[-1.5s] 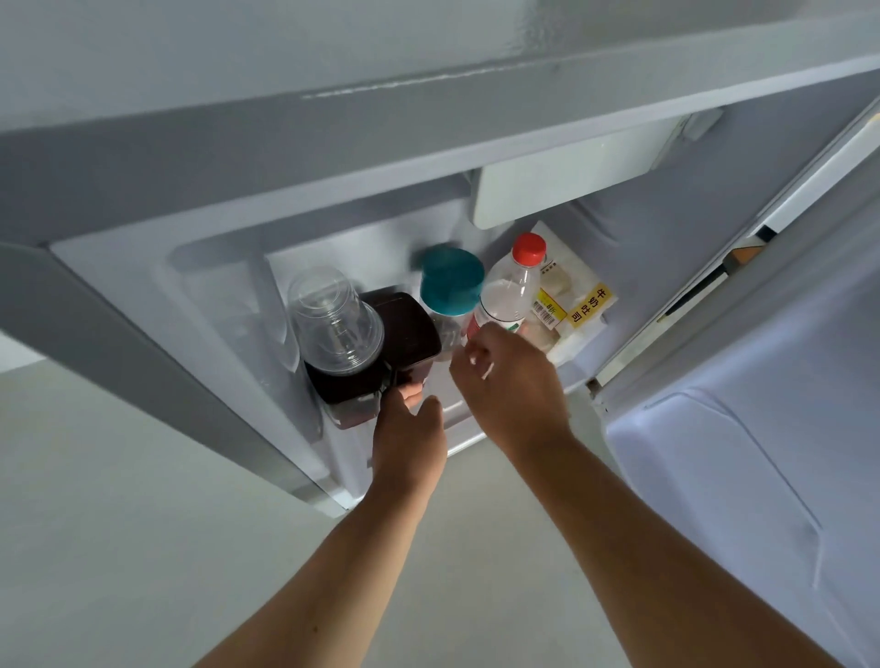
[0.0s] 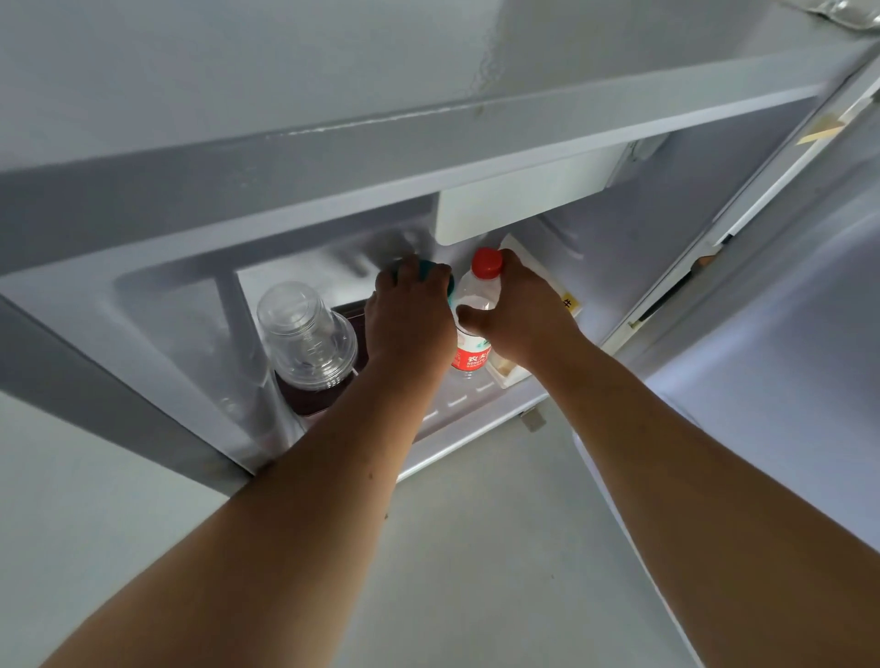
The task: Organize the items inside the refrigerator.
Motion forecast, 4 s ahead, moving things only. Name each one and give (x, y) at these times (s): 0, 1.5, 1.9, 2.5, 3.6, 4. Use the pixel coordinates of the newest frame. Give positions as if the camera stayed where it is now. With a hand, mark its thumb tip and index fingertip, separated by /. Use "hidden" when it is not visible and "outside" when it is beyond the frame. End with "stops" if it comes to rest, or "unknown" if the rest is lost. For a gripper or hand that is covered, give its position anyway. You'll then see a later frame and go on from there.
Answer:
water bottle with red cap: (476, 310) (489, 332) (492, 327) stops
clear bottle with teal lid: (432, 287) (442, 300) (461, 286) (457, 299) stops
dark brown lidded container: (356, 328) (356, 328) (356, 328) (356, 328) (382, 350) (405, 342)
left hand: (431, 306)/(441, 271) (453, 309)/(427, 261) (463, 297)/(448, 257) (447, 319)/(444, 256) (413, 404)/(410, 379) (430, 405)/(422, 370)
right hand: (455, 312)/(484, 271) (479, 328)/(498, 285) (488, 323)/(503, 284) (486, 319)/(523, 260) (409, 338)/(396, 360) (429, 343)/(417, 355)

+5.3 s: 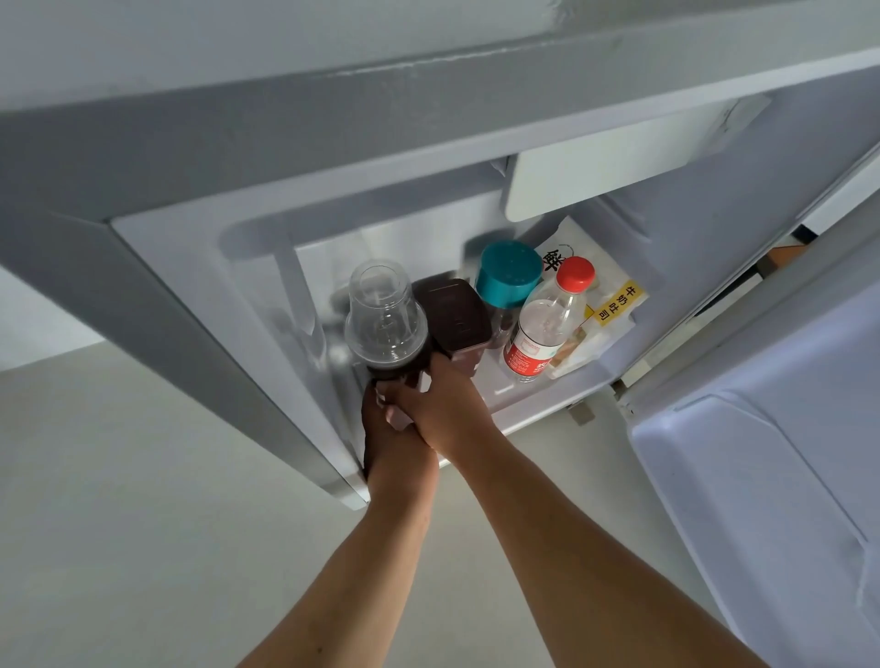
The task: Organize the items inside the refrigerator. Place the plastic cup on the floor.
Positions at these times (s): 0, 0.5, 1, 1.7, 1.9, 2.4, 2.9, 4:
clear plastic cup: (384, 315) (381, 317) (377, 310) (530, 355) (627, 462) outside (280, 652) (218, 481)
right hand: (380, 384)/(410, 366) (428, 375)/(443, 367) (352, 333)/(380, 284) (501, 373)/(543, 319) (568, 467)/(625, 405) outside/(583, 619) (277, 638)/(361, 548) (256, 496)/(311, 455)

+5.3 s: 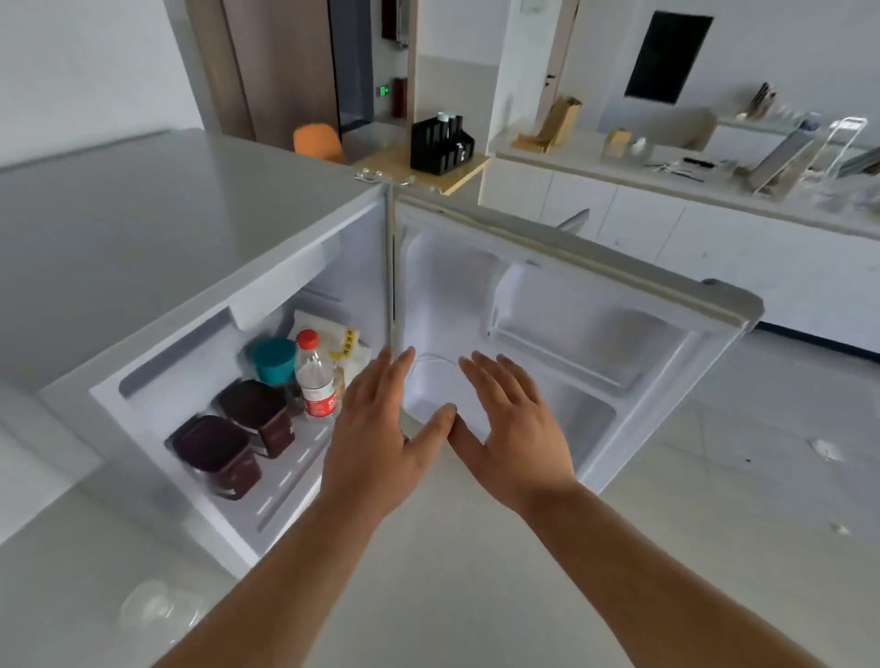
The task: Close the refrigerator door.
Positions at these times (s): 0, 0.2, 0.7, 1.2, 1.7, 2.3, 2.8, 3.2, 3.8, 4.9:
refrigerator door: (557, 337) (557, 337) (557, 337) (562, 342) (556, 347) (548, 364) (470, 403) (392, 419) (267, 413) (239, 428)
left hand: (447, 405)/(407, 345) (519, 319)/(479, 254) (678, 215)/(641, 171) (641, 249)/(603, 267) (366, 224)/(333, 197) (283, 239)/(286, 204) (225, 254)/(247, 224) (198, 261)/(233, 238) (194, 261)/(230, 237) (229, 266)/(231, 234)
right hand: (447, 414)/(468, 359) (514, 341)/(534, 282) (678, 228)/(717, 175) (667, 263)/(675, 296) (667, 263)/(647, 270) (668, 286)/(643, 279) (595, 377)/(555, 341) (490, 415)/(468, 373) (241, 472)/(282, 370) (122, 432)/(180, 339)

